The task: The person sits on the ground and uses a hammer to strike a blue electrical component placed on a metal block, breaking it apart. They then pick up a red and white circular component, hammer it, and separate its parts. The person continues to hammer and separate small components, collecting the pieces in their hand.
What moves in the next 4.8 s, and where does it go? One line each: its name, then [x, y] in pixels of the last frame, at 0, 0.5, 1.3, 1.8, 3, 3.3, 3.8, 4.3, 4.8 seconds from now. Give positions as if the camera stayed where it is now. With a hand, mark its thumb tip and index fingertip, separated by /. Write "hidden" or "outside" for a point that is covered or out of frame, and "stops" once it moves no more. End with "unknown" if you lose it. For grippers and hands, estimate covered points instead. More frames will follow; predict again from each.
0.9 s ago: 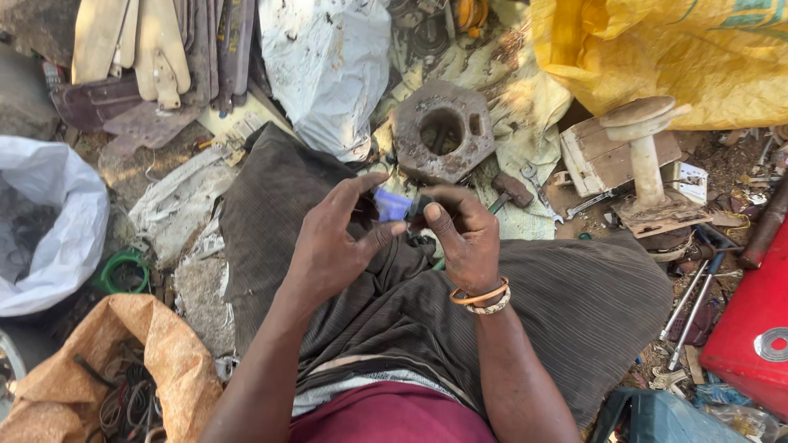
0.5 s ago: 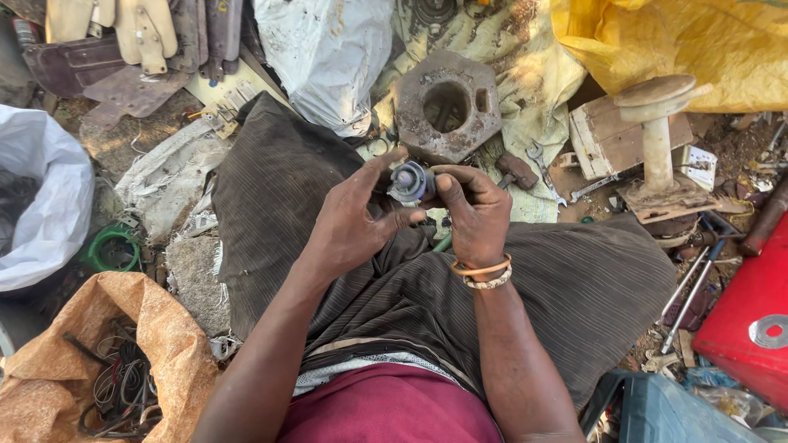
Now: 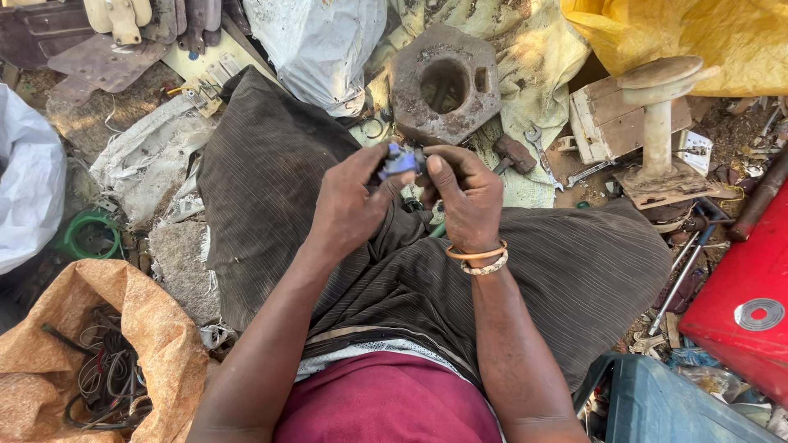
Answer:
blue and black electrical component: [400, 162] [405, 158] [396, 101] stops
green-handled hammer: [499, 170] [499, 170] [491, 183] [459, 117] [417, 117] [425, 63] [457, 63] [456, 59] [465, 71]
left hand: [414, 177]/[392, 141] [414, 180]/[409, 135] [399, 116]/[390, 88] [398, 113]/[389, 94] [398, 110]/[391, 94] [402, 114]/[389, 98] [401, 111]/[391, 103] stops
right hand: [431, 164]/[428, 149] [431, 159]/[431, 147] [482, 169]/[494, 169] [441, 128]/[469, 105] [413, 132]/[421, 113] [418, 91]/[433, 57] [449, 96]/[475, 62] [443, 94]/[469, 60] [459, 109]/[485, 78]

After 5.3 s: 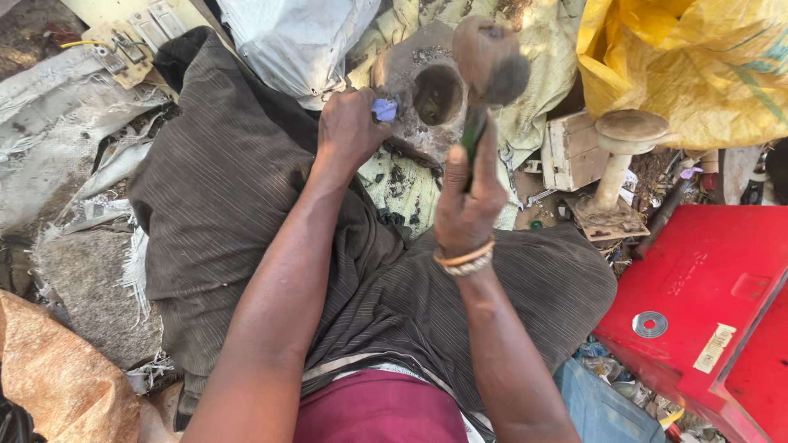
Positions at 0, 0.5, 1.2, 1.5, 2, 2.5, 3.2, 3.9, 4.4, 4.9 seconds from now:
blue and black electrical component: [383, 110] [383, 112] [386, 113] [376, 100] [342, 61] [321, 47] [319, 42] [330, 46] [330, 58] [326, 51]
green-handled hammer: [473, 130] [470, 139] [430, 159] [420, 244] [409, 261] stops
small blue and black fragment: hidden hidden hidden hidden hidden hidden hidden hidden [455, 169] [506, 169]
left hand: [391, 126]/[375, 111] [383, 126]/[372, 107] [389, 129]/[379, 99] [387, 120]/[373, 89] [371, 69]/[340, 47] [353, 52]/[320, 28] [345, 45]/[319, 25] [353, 55]/[328, 35] [351, 63]/[327, 50] [350, 57]/[326, 43]
right hand: [452, 153]/[481, 121] [449, 155]/[476, 123] [428, 153]/[443, 129] [428, 230]/[417, 229] [388, 189]/[391, 184] [398, 178]/[397, 179] [385, 179]/[386, 172] [446, 173]/[451, 170] [448, 169]/[452, 173] [517, 171]/[515, 166]

